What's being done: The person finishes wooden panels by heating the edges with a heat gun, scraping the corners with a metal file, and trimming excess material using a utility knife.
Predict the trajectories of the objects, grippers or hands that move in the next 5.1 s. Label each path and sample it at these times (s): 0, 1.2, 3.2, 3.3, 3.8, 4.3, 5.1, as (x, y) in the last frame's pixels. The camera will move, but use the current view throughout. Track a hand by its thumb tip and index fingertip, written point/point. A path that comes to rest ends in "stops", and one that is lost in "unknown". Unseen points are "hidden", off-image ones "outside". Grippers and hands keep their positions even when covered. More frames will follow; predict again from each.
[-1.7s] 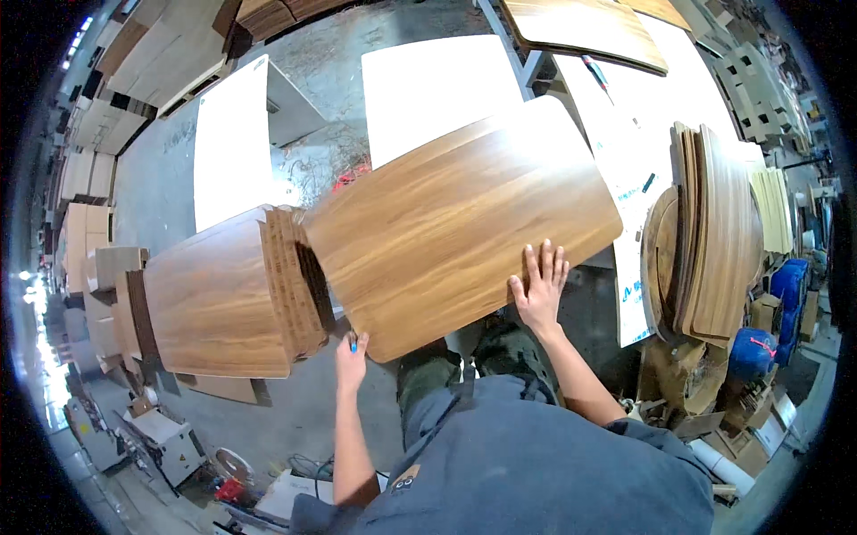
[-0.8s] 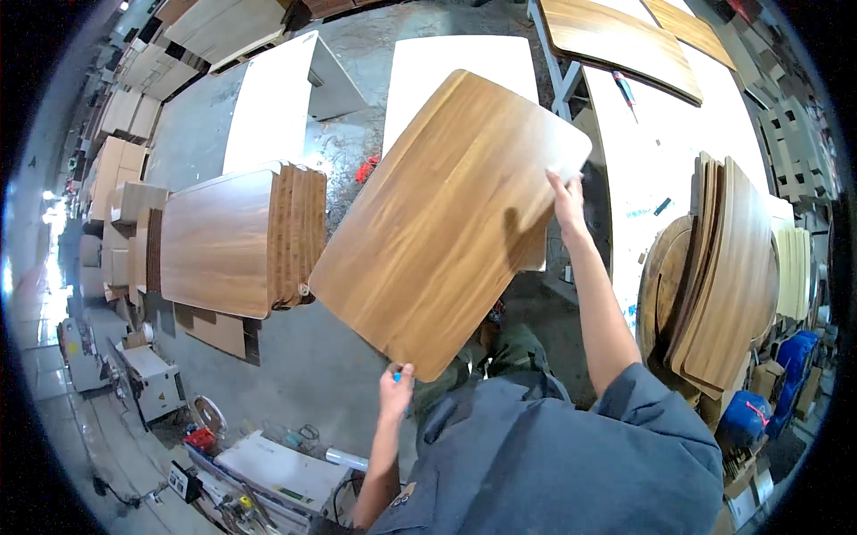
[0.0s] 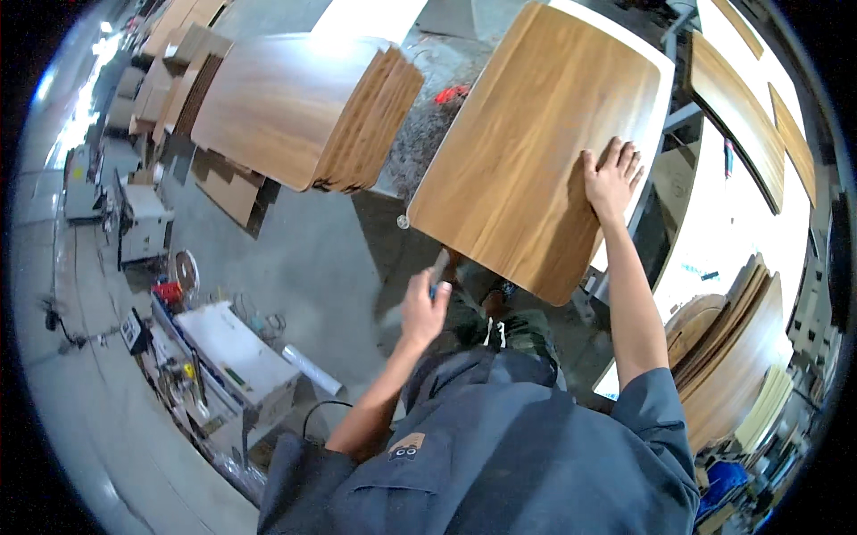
rounded wood-grain panel: (538, 147) (538, 147) (538, 147) (538, 147) (538, 147) (548, 146) (526, 180)
blue utility knife: (437, 277) (399, 247) (471, 70) (486, 52) (481, 50) (410, 199) (423, 283)
left hand: (451, 284)/(437, 270) (410, 247)/(406, 229) (483, 73)/(487, 67) (496, 55)/(497, 50) (495, 53)/(487, 42) (432, 196)/(422, 199) (439, 272)/(434, 281)
right hand: (589, 152)/(622, 138) (525, 132)/(549, 107) (516, 142)/(537, 113) (517, 144)/(539, 115) (516, 142)/(539, 115) (514, 140)/(531, 110) (603, 308)/(597, 318)

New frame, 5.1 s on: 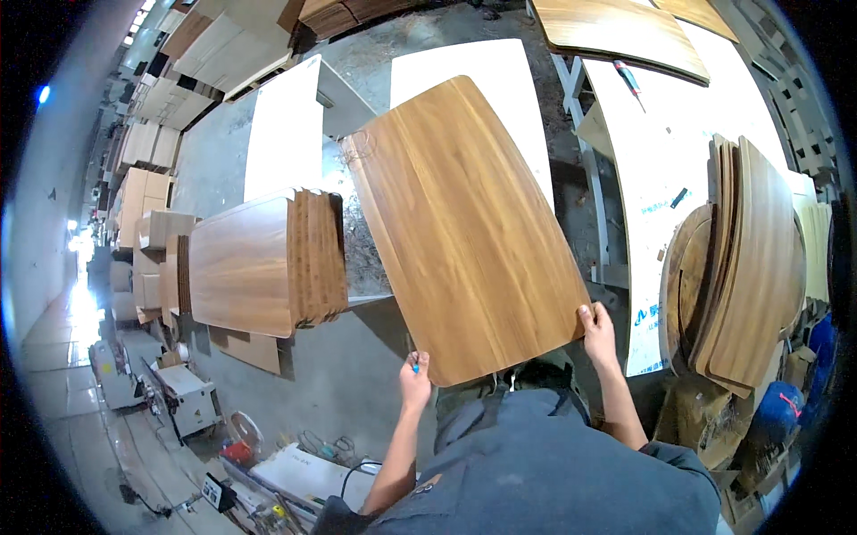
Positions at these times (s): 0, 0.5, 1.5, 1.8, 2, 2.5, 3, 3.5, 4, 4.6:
rounded wood-grain panel: (462, 234) (479, 209) (470, 198) (470, 198) (470, 198) (457, 194) (461, 199) (448, 206) stops
blue utility knife: (416, 366) (505, 356) (356, 240) (349, 238) (344, 232) (335, 221) (352, 268) (369, 300) (365, 307) (355, 295)
left hand: (424, 352)/(427, 360) (517, 353)/(510, 344) (361, 235)/(352, 225) (353, 234)/(347, 225) (346, 229)/(344, 224) (342, 211)/(337, 213) (361, 252)/(360, 256) (378, 297)/(363, 290) (375, 309)/(362, 289) (360, 300)/(360, 281)
right hand: (583, 305)/(584, 316) (618, 209)/(620, 220) (464, 178)/(482, 149) (466, 182)/(482, 150) unknown

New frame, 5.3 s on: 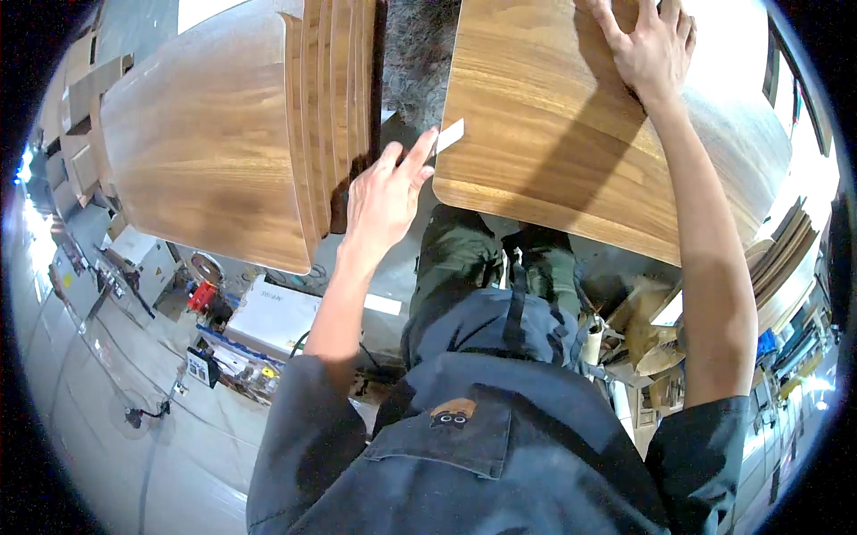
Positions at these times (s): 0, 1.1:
blue utility knife: (418, 158) outside
left hand: (429, 167)/(429, 131) (459, 4)/outside

